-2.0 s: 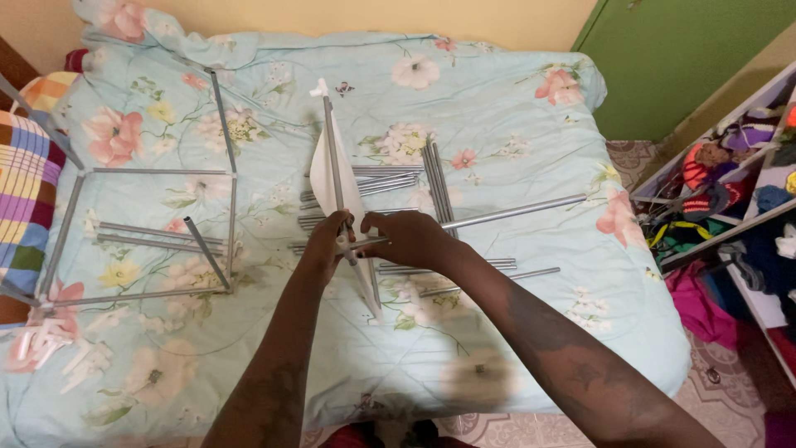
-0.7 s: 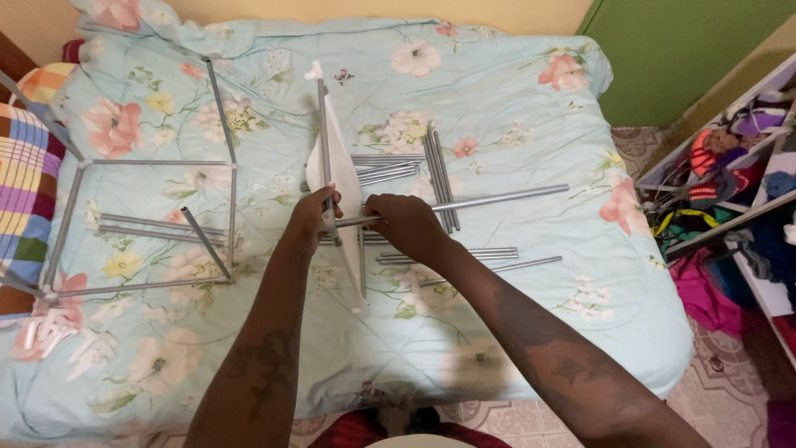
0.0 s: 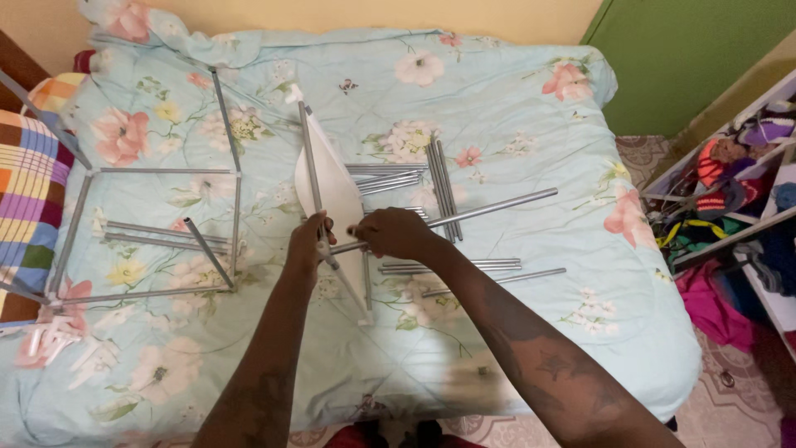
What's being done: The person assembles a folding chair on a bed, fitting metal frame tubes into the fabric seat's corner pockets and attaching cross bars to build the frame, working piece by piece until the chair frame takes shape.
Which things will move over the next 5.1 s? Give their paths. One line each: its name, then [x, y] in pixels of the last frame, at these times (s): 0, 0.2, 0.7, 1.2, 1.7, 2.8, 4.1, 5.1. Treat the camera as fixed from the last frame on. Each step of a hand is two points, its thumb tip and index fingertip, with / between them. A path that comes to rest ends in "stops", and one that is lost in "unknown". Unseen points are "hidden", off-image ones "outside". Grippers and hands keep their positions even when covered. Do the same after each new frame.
white fabric panel with tube frame: [330, 199] [326, 192] [338, 235] [343, 209] [367, 216] [293, 216] [291, 230] [313, 195]
long silver metal tube: [445, 220] [462, 223] [469, 199] [501, 133] [527, 146] [412, 163] [413, 174] [464, 204]
long silver metal tube: [498, 281] [498, 281] [498, 281] [498, 281] [498, 281] [498, 281] [496, 285] [484, 224]
left hand: [319, 212]/[330, 227] [335, 220]/[354, 235] [300, 216]/[318, 217] [240, 166]/[256, 158] [278, 194]/[293, 188] [336, 247]/[350, 247] [334, 263]/[339, 266] [302, 218]/[322, 237]
right hand: [357, 233]/[373, 251] [347, 200]/[356, 217] [363, 212]/[366, 224] [415, 227]/[420, 225] [453, 240]/[448, 234] [409, 292]/[404, 261] [474, 295]/[471, 293] [467, 241]/[470, 230]

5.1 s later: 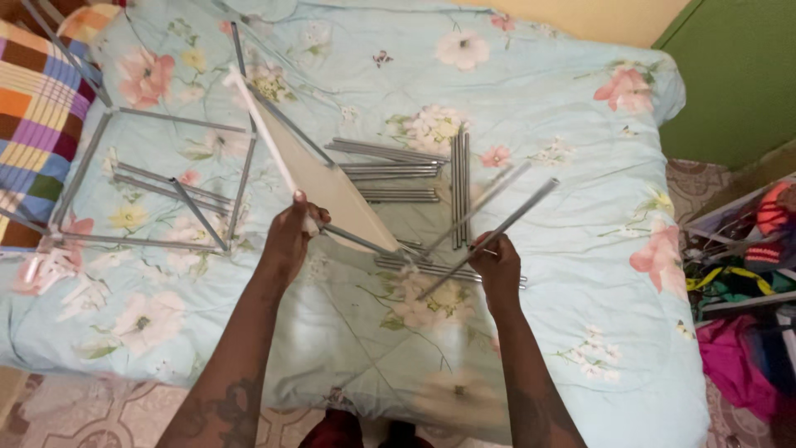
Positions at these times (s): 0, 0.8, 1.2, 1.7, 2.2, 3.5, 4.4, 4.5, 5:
white fabric panel with tube frame: [311, 174] [297, 163] [299, 152] [310, 156] [346, 170] [306, 152] [306, 120] [300, 118] [306, 141]
long silver metal tube: [473, 212] [399, 264] [384, 268] [446, 260] [477, 277] [405, 263] [389, 230] [386, 233] [433, 236]
long silver metal tube: [488, 240] [458, 171] [426, 181] [416, 170] [430, 137] [412, 151] [416, 159] [401, 144] [404, 117]
left hand: [294, 197]/[314, 220] [291, 176]/[318, 194] [292, 176]/[323, 197] [286, 159]/[316, 186] [313, 170]/[328, 197] [309, 158]/[326, 189] [282, 145]/[315, 182] [280, 145]/[312, 181] [267, 152]/[300, 175]
right hand: [470, 251]/[476, 240] [455, 170]/[462, 167] [438, 175]/[441, 174] [380, 188]/[383, 174] [382, 159]/[382, 165] [341, 171]/[338, 194] [341, 177]/[356, 182] [330, 174]/[344, 158] [344, 150]/[358, 152]

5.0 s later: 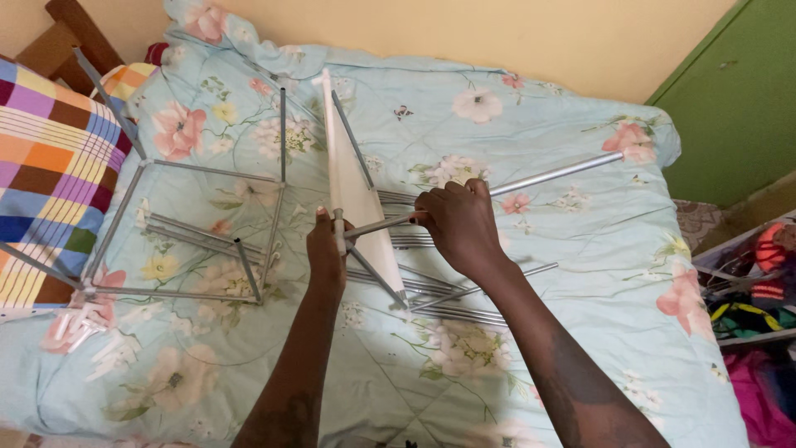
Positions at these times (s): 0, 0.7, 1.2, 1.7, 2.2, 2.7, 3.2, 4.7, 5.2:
white fabric panel with tube frame: [354, 199] [360, 193] [347, 175] [345, 170] [360, 173] [408, 178] [378, 166] [356, 206] [352, 205]
long silver metal tube: [479, 287] [506, 272] [473, 267] [440, 278] [417, 293] [439, 233] [464, 164] [408, 167] [410, 168]
long silver metal tube: [488, 193] [492, 178] [489, 186] [489, 216] [505, 241] [559, 277] [571, 204] [490, 250] [481, 257]
left hand: [318, 210]/[348, 230] [318, 197]/[349, 218] [322, 187]/[354, 213] [330, 198]/[360, 228] [369, 220]/[390, 249] [420, 253]/[425, 267] [254, 110]/[312, 114] [350, 232]/[364, 228] [350, 237]/[360, 235]
right hand: [412, 215]/[423, 216] [389, 217]/[401, 210] [363, 215]/[377, 214] [370, 227]/[385, 233] [398, 197]/[401, 215] [417, 181]/[426, 178] [422, 215]/[418, 194] [401, 279]/[400, 246] [363, 282]/[366, 272]

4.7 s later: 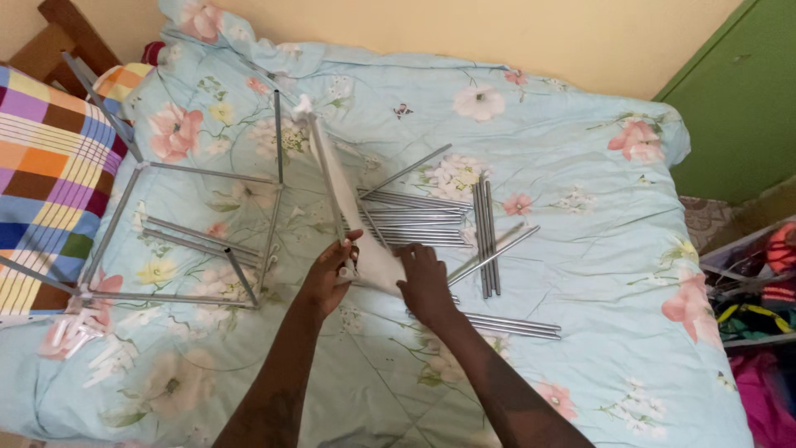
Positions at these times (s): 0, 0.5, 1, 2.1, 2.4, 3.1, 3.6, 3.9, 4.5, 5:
white fabric panel with tube frame: [351, 212] [347, 210] [359, 219] [373, 219] [373, 217] [366, 214] [355, 219] [355, 223] [349, 223] [346, 225]
long silver metal tube: [404, 172] [406, 172] [414, 174] [432, 177] [432, 176] [426, 173] [424, 178] [432, 197] [425, 196] [423, 197]
long silver metal tube: [489, 258] [480, 263] [482, 266] [490, 264] [490, 263] [489, 261] [471, 283] [458, 314] stops
long silver metal tube: [491, 319] [491, 319] [491, 319] [491, 319] [492, 332] [516, 327] [506, 260] [442, 276] stops
left hand: [345, 239]/[359, 234] [345, 244]/[356, 241] [345, 240]/[358, 244] [342, 226]/[356, 232] [342, 225]/[356, 231] [341, 231]/[353, 236] [333, 230]/[349, 234] [317, 238]/[334, 245] [301, 224]/[329, 250] [296, 223]/[321, 252]
right hand: [398, 287]/[396, 253] [358, 290]/[361, 279] [440, 351]/[440, 328] [496, 332]/[488, 314] [498, 346]/[491, 335] [503, 324]/[518, 331] [516, 267]/[512, 260] [459, 279]/[455, 268] [454, 281]/[453, 270] [442, 278]/[443, 280]

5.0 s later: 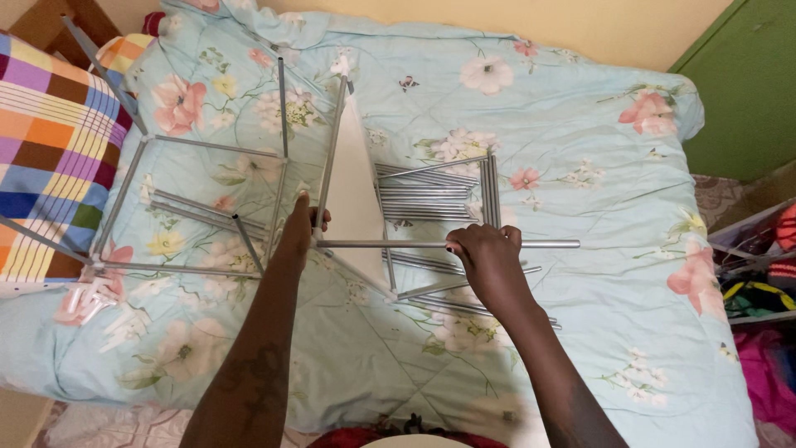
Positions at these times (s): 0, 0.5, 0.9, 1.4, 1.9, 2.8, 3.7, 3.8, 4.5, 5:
white fabric panel with tube frame: [352, 197] [361, 195] [361, 192] [354, 186] [353, 187] [360, 177] [359, 183] [357, 180] [352, 177] [348, 178]
long silver metal tube: [460, 284] [483, 279] [484, 280] [481, 280] [478, 280] [475, 282] [481, 278] [477, 279] [470, 279] [470, 278]
long silver metal tube: [448, 244] [470, 237] [466, 240] [457, 239] [453, 230] [470, 236] [463, 233] [461, 234] [463, 227] [460, 226]
left hand: [302, 194]/[327, 223] [321, 189]/[345, 221] [316, 191]/[341, 228] [321, 202]/[335, 227] [313, 198]/[335, 225] [333, 200]/[347, 224] [329, 198]/[342, 223] [326, 198]/[339, 224] [326, 199]/[341, 226] [321, 206]/[339, 228]
right hand: [448, 244]/[449, 246] [398, 250]/[407, 239] [381, 243]/[395, 253] [358, 252]/[371, 246] [355, 243]/[367, 245] [355, 247]/[362, 246] [364, 242]/[371, 238] [360, 243]/[369, 243] [347, 246]/[354, 238] [344, 238]/[353, 247]

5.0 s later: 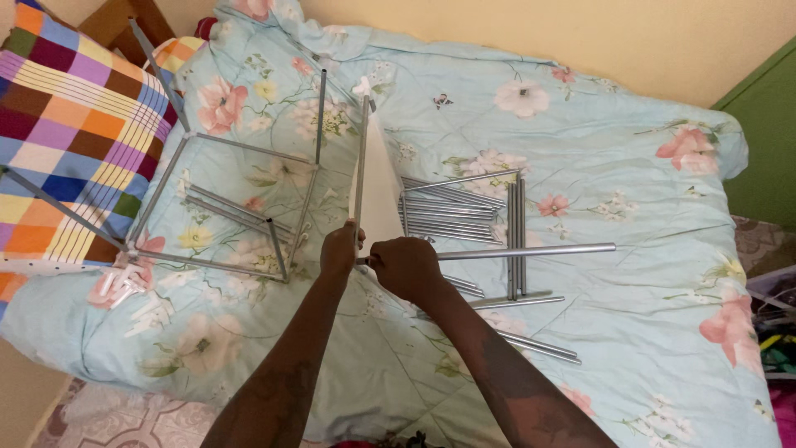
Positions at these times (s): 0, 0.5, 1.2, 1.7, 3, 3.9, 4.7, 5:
white fabric panel with tube frame: [378, 193] [373, 194] [382, 199] [406, 239] [422, 246] [486, 228] [510, 244] [510, 242]
long silver metal tube: [460, 179] [440, 177] [348, 107] [359, 171] [360, 140] [368, 143] [341, 231] [342, 234]
long silver metal tube: [491, 305] [491, 299] [480, 179] [500, 190] [501, 167] [496, 163] [470, 167] [460, 166]
long silver metal tube: [488, 254] [527, 257] [569, 167] [591, 172] [588, 184] [652, 157] [644, 156] [629, 138]
left hand: [349, 219]/[364, 241] [382, 235]/[384, 235] [284, 137]/[331, 145] [307, 205]/[330, 209] [326, 237]/[324, 247] [468, 212]/[466, 215] [489, 248]/[489, 255] [502, 237]/[497, 247]
right hand: [370, 254]/[378, 263] [384, 207]/[384, 213] [439, 221]/[437, 213] [486, 261]/[487, 254] [473, 288]/[471, 276] [505, 223]/[511, 205] [547, 231]/[539, 219] [541, 219]/[528, 223]

